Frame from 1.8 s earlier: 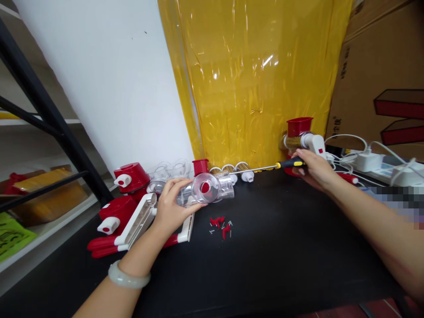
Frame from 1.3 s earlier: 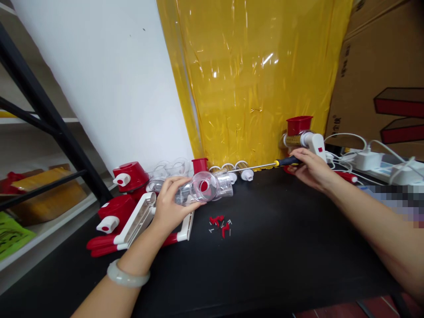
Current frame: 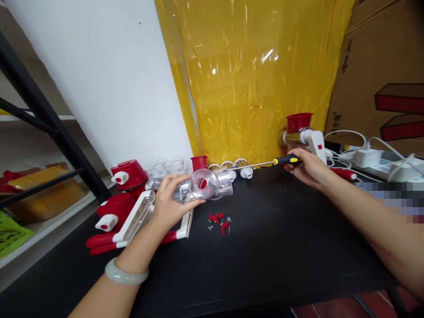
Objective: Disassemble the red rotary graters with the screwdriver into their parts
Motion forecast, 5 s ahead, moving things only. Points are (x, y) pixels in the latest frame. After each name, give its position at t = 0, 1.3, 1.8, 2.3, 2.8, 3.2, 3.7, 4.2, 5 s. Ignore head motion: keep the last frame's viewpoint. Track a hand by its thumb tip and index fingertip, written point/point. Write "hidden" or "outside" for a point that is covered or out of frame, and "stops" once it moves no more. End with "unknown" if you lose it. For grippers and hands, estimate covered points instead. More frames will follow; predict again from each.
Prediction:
black and yellow screwdriver: (277, 161) (278, 159) (282, 159) (284, 160) (286, 160) (283, 161) (276, 162) (270, 170) (273, 165)
left hand: (201, 199)/(191, 178) (197, 196)/(184, 178) (200, 200)/(186, 185) (196, 199)/(190, 202) (196, 198)/(194, 204) (195, 200)/(195, 200) (200, 199)/(189, 179) (202, 199)/(191, 182) (198, 197)/(187, 182)
right hand: (290, 153)/(292, 155) (294, 148)/(297, 151) (299, 154)/(299, 153) unknown

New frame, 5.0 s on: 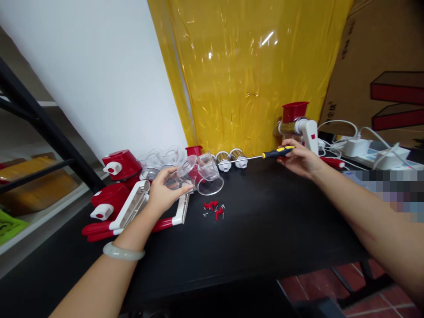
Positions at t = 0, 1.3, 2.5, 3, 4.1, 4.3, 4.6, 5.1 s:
clear plastic grater housing: (197, 174) (198, 176) (198, 176) (199, 176) (204, 180) stops
black and yellow screwdriver: (266, 155) (268, 154) (267, 157) (267, 157) (270, 162) (272, 163) (272, 162) (271, 159)
left hand: (191, 186)/(180, 172) (191, 189)/(182, 173) (191, 189)/(182, 173) (195, 188)/(184, 171) (202, 195)/(191, 174) stops
right hand: (282, 151)/(286, 146) (286, 146)/(288, 143) (281, 141)/(283, 149) (280, 150)/(283, 151) (286, 151)/(282, 155) (282, 155)/(283, 156) (293, 144)/(283, 153) (288, 149)/(284, 150)

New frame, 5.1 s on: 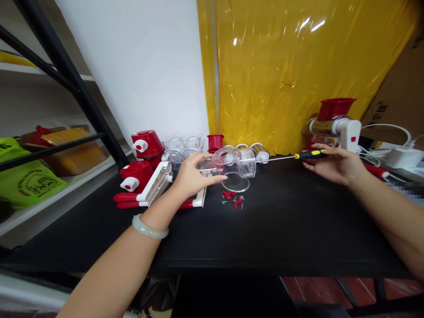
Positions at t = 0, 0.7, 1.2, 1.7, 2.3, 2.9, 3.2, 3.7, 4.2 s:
clear plastic grater housing: (229, 165) (231, 165) (232, 165) (226, 161) (240, 150) (264, 163) (267, 164) (264, 154) (261, 150)
black and yellow screwdriver: (298, 155) (298, 157) (298, 156) (300, 149) (310, 148) (306, 156) stops
small clear plastic cover plate: hidden hidden hidden hidden hidden (253, 180) (251, 184) (252, 174) (246, 192)
left hand: (224, 177)/(214, 158) (224, 178)/(215, 159) (225, 179)/(215, 159) (218, 174)/(209, 155) (222, 164)/(215, 143) (254, 165)/(263, 147) (265, 164)/(269, 144) (254, 152)/(259, 135) (248, 147)/(251, 128)
right hand: (321, 147)/(316, 147) (313, 149)/(314, 153) (314, 150)/(316, 149) (320, 145)/(321, 141) (324, 136)/(322, 144) (321, 144)/(319, 152) (321, 145)/(318, 152) (320, 146)/(318, 153) (324, 146)/(319, 151)

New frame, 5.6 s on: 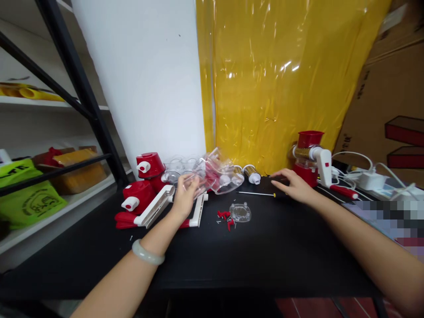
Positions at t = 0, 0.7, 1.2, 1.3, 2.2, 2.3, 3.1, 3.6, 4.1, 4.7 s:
clear plastic grater housing: (213, 173) (223, 178) (282, 166) (280, 167) (271, 165) stops
small clear plastic cover plate: (240, 212) (240, 212) (240, 212) (240, 212) (240, 212) (240, 212) (235, 197) (230, 196) (191, 180) (191, 182)
left hand: (198, 176)/(194, 177) (219, 199)/(203, 177) (204, 186)/(201, 182) (204, 185)/(201, 182) (204, 187)/(202, 184) (206, 189)/(206, 186) (225, 208)/(228, 194) (218, 199)/(224, 198) (186, 186)/(184, 185) (188, 187)/(182, 187)
right hand: (273, 184)/(271, 180) (234, 166)/(235, 152) (278, 164)/(271, 150) (277, 165)/(270, 152) (251, 182)/(245, 176) (247, 197)/(244, 193) (243, 193)/(244, 193) (237, 196)/(239, 198) (240, 205)/(233, 203) (226, 197)/(217, 188)

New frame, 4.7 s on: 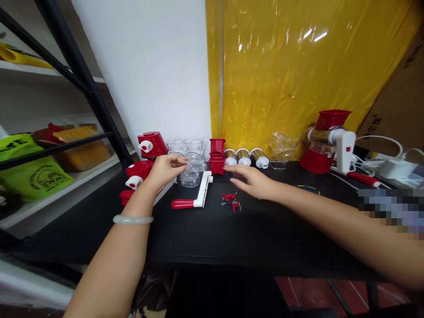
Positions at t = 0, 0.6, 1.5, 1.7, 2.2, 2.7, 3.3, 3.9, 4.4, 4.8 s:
small clear plastic cover plate: (194, 163) (190, 164) (187, 171) (187, 172) stops
left hand: (190, 167)/(184, 167) (185, 168)/(185, 165) (181, 173)/(181, 172) (181, 174)/(181, 173) (182, 176)/(182, 174) (182, 176)/(183, 174) (182, 176)/(183, 174) (184, 166)/(181, 165) (187, 160)/(185, 163) (192, 163)/(190, 166)
right hand: (231, 179)/(221, 169) (193, 176)/(193, 158) (190, 178)/(190, 164) (190, 179)/(190, 165) (191, 180)/(191, 167) (191, 182)/(191, 167) (192, 184)/(191, 167) (193, 178)/(192, 163) (316, 130)/(329, 118) unknown

